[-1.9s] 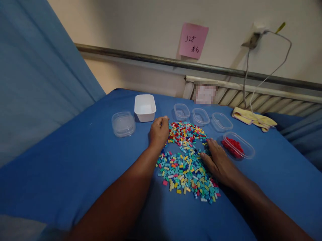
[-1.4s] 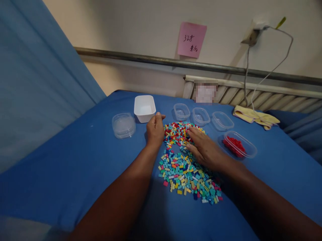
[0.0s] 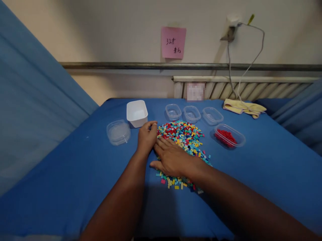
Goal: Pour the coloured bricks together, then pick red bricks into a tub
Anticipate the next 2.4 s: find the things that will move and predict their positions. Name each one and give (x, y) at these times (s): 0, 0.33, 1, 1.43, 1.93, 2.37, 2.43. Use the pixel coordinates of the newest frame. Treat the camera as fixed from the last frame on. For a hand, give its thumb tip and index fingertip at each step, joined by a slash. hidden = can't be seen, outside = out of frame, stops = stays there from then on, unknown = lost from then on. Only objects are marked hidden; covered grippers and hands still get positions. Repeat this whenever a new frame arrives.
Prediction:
left hand: (154, 124)/(158, 123) (159, 122)/(161, 125) (185, 145)/(184, 134) (174, 134)/(174, 126) (183, 165)/(186, 152) (177, 175)/(179, 158) (177, 177)/(179, 160)
right hand: (148, 165)/(151, 142) (171, 163)/(171, 144) (185, 150)/(186, 136) (190, 166)/(184, 146) (194, 172)/(188, 150) (192, 176)/(186, 152) (192, 178)/(185, 155)

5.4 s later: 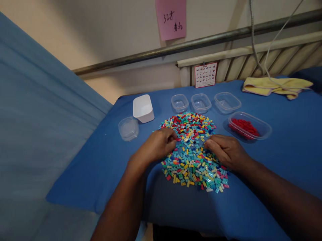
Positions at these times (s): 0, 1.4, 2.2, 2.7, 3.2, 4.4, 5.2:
left hand: (176, 143)/(178, 144) (185, 130)/(184, 128) (175, 142)/(179, 142) (176, 140)/(177, 142) (205, 144)/(202, 143) (173, 137)/(183, 132) (172, 142)/(179, 140)
right hand: (206, 144)/(204, 149) (230, 132)/(227, 128) (211, 148)/(206, 145) (204, 152)/(199, 150) (202, 150)/(197, 145) (205, 147)/(199, 138) (184, 164)/(180, 146)

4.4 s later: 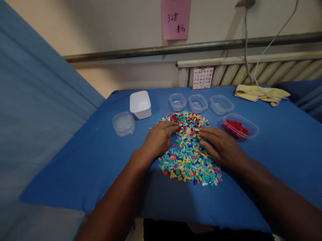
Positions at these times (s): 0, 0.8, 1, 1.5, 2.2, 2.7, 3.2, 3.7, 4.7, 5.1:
left hand: (171, 134)/(180, 130) (170, 138)/(176, 138) (167, 138)/(173, 138) (159, 134)/(168, 134) (156, 132)/(160, 132) (159, 136)/(164, 136) (162, 137)/(166, 138) (163, 132)/(165, 132) (179, 115)/(178, 117) (163, 135)/(167, 135)
right hand: (202, 144)/(197, 135) (181, 160)/(177, 143) (180, 162)/(175, 145) (190, 154)/(186, 138) (186, 167)/(178, 148) (187, 166)/(178, 153) (201, 145)/(193, 146) (199, 142)/(198, 151) (193, 144)/(199, 152) (192, 145)/(198, 152)

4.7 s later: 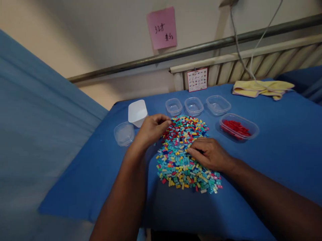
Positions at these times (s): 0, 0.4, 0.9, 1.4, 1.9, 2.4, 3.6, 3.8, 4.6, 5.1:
small red brick: hidden hidden hidden hidden hidden hidden hidden (181, 140) (192, 140) (194, 141)
left hand: (172, 122)/(172, 124) (161, 142)/(165, 142) (161, 144)/(166, 144) (161, 146)/(161, 148) (187, 145)/(185, 144) (177, 134)/(175, 133) (164, 140)/(166, 141) (180, 141)/(182, 141) (193, 143)/(192, 139) (196, 143)/(192, 141)
right hand: (188, 150)/(195, 158) (188, 152)/(195, 158) (188, 151)/(196, 159) (188, 151)/(196, 159) (188, 150)/(184, 146) (198, 143)/(192, 142) (199, 146)/(196, 145) (194, 148)/(189, 144) (196, 143)/(194, 142) (193, 144)/(196, 141)

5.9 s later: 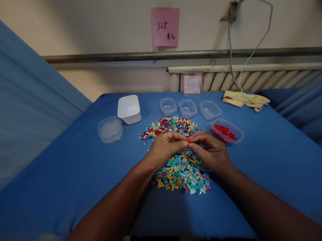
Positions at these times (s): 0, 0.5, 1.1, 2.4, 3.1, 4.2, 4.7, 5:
left hand: (192, 144)/(187, 141) (193, 143)/(189, 141) (189, 140)/(184, 137) (143, 143)/(146, 142) (161, 143)/(161, 140) (148, 137)/(147, 139) (145, 141)/(149, 140) (161, 142)/(164, 140)
right hand: (190, 145)/(191, 143) (193, 144)/(191, 143) (195, 147)/(188, 143) (192, 153)/(187, 152) (183, 157)/(180, 150) (230, 125)/(228, 122) (191, 156)/(186, 155) (183, 163)/(180, 163)

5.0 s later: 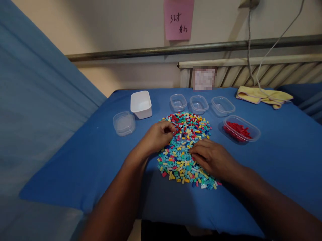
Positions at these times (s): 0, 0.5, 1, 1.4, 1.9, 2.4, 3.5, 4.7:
small red brick: hidden hidden hidden hidden hidden (191, 133) (194, 135) (195, 138)
left hand: (171, 136)/(175, 134) (174, 128)/(174, 127) (200, 136)/(197, 131) (171, 121)/(172, 121) (186, 132)/(183, 135) (190, 133)/(187, 130) (191, 135)/(195, 134) (193, 141)/(195, 142)
right hand: (193, 156)/(190, 156) (206, 138)/(204, 139) (197, 141)/(194, 140) (243, 121)/(241, 118) (193, 136)/(192, 139) (197, 135)/(195, 135) (196, 136)/(195, 136) (194, 141)/(193, 138)

